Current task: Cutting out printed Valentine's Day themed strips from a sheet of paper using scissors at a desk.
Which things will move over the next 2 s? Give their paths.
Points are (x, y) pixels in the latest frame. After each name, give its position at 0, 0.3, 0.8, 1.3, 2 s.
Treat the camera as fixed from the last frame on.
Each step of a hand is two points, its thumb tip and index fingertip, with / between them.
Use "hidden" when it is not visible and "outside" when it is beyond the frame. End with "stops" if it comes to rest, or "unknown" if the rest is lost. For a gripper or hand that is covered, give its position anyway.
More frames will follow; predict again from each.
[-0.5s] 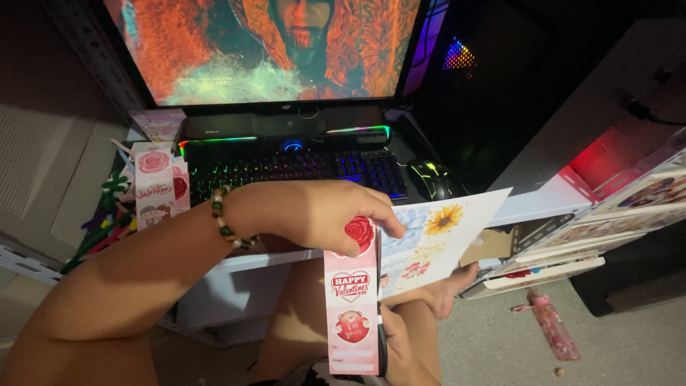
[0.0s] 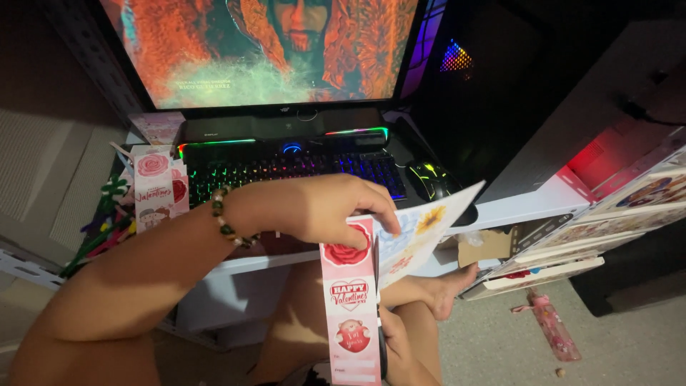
pink Happy Valentine's paper strip: (350, 302) (350, 308) (351, 303) (348, 292) (398, 217)
white sheet printed with flowers: (418, 235) (432, 254) (430, 249) (434, 247) (395, 158)
black-handled scissors: (379, 313) (380, 314) (379, 309) (376, 302) (403, 289)
left hand: (363, 242)/(393, 239) (365, 250)/(397, 249) (364, 247)/(395, 244) (358, 234)/(392, 228) (359, 184)/(358, 157)
right hand: (355, 331)/(342, 306) (359, 332)/(345, 306) (355, 328)/(345, 311) (362, 308)/(347, 292) (392, 296)/(387, 325)

